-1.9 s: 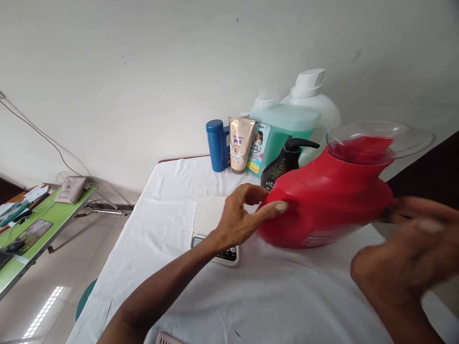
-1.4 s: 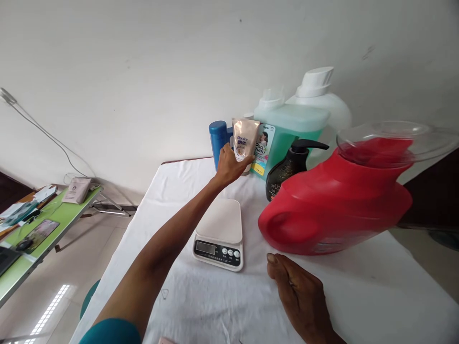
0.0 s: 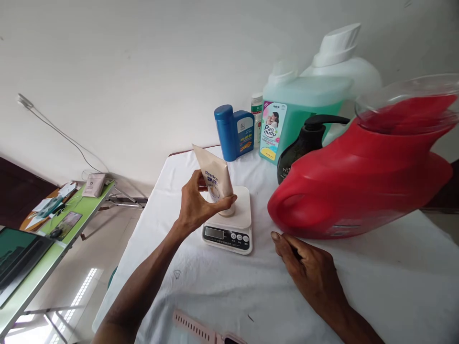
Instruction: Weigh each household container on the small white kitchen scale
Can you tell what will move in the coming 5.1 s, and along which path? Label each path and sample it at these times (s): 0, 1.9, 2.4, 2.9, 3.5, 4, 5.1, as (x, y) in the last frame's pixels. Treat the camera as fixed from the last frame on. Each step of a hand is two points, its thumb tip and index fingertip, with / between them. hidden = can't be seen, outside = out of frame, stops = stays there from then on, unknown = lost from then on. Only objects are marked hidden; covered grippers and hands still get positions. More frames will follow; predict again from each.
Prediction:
beige conditioner tube: (217, 180) (224, 179) (189, 154) (176, 133) stops
blue plastic bottle: (233, 133) (233, 133) (233, 133) (233, 133) (233, 133) (234, 130) (217, 182)
left hand: (236, 197)/(215, 179) (238, 212)/(205, 181) (209, 175)/(195, 172) (188, 147)/(179, 146) (193, 146)/(175, 141) (242, 134)/(229, 128) (226, 188)/(219, 177)

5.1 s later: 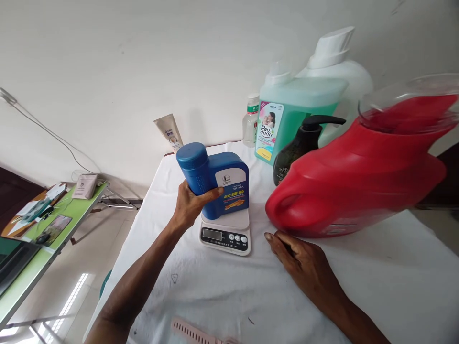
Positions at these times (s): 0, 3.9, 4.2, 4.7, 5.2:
blue plastic bottle: (217, 183) (158, 146) stops
left hand: (225, 189)/(218, 177) (166, 147)/(157, 148) (169, 148)/(151, 150) (284, 139)/(283, 160) (330, 174)/(298, 198)

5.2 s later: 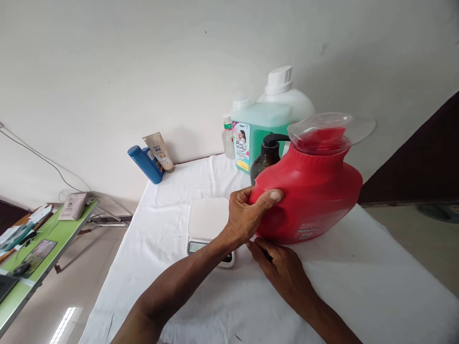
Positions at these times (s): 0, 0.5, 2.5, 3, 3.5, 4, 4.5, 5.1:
red detergent jug: (308, 193) (266, 172) (201, 193) (201, 193) (201, 193) (192, 195) (160, 175) (156, 170)
left hand: (279, 187)/(264, 208) (225, 166)/(215, 192) unknown
right hand: (248, 240)/(259, 260) (248, 242)/(263, 263) (240, 197)/(239, 214) stops

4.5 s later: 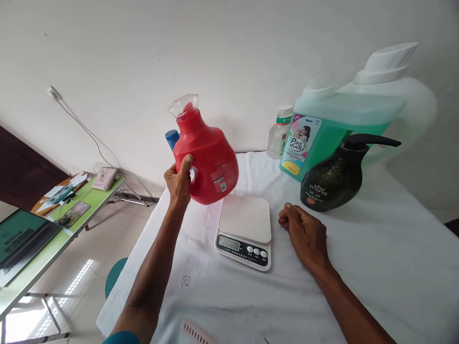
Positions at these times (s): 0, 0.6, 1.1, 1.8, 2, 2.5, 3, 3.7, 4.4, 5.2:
red detergent jug: (204, 161) (193, 155) stops
dark pump bottle: (332, 180) (332, 180) (332, 180) (337, 176) (322, 172) (245, 190) (242, 192) stops
left hand: (192, 154)/(184, 175) (186, 147)/(181, 164) (184, 149)/(174, 154) (367, 196)/(324, 173) (349, 187)/(313, 167) (264, 205)/(240, 187) (259, 206)/(236, 188) (195, 193)/(204, 205) (199, 194)/(204, 206) (264, 223)/(221, 177)

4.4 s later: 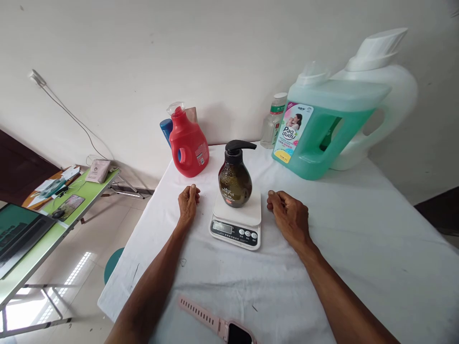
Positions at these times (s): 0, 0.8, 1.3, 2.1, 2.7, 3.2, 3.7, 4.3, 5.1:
dark pump bottle: (235, 180) (235, 180) (237, 177) (222, 139) (224, 137) (221, 117) stops
translucent jug of green detergent: (321, 125) (321, 125) (321, 125) (321, 125) (321, 125) (321, 125) (301, 129) (301, 118) (234, 160)
left hand: (194, 183)/(199, 194) (256, 206)/(216, 164) (257, 193)/(226, 168) (236, 147)/(216, 142) (232, 149)/(212, 137) (383, 135)/(349, 126) (326, 127)/(307, 148) (325, 96)/(280, 131) (227, 152)/(203, 178)

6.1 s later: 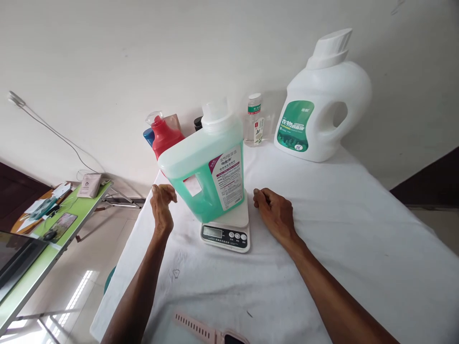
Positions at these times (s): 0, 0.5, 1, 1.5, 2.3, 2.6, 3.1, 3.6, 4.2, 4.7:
translucent jug of green detergent: (210, 169) (210, 169) (210, 169) (210, 169) (178, 175) (152, 181) (150, 181) stops

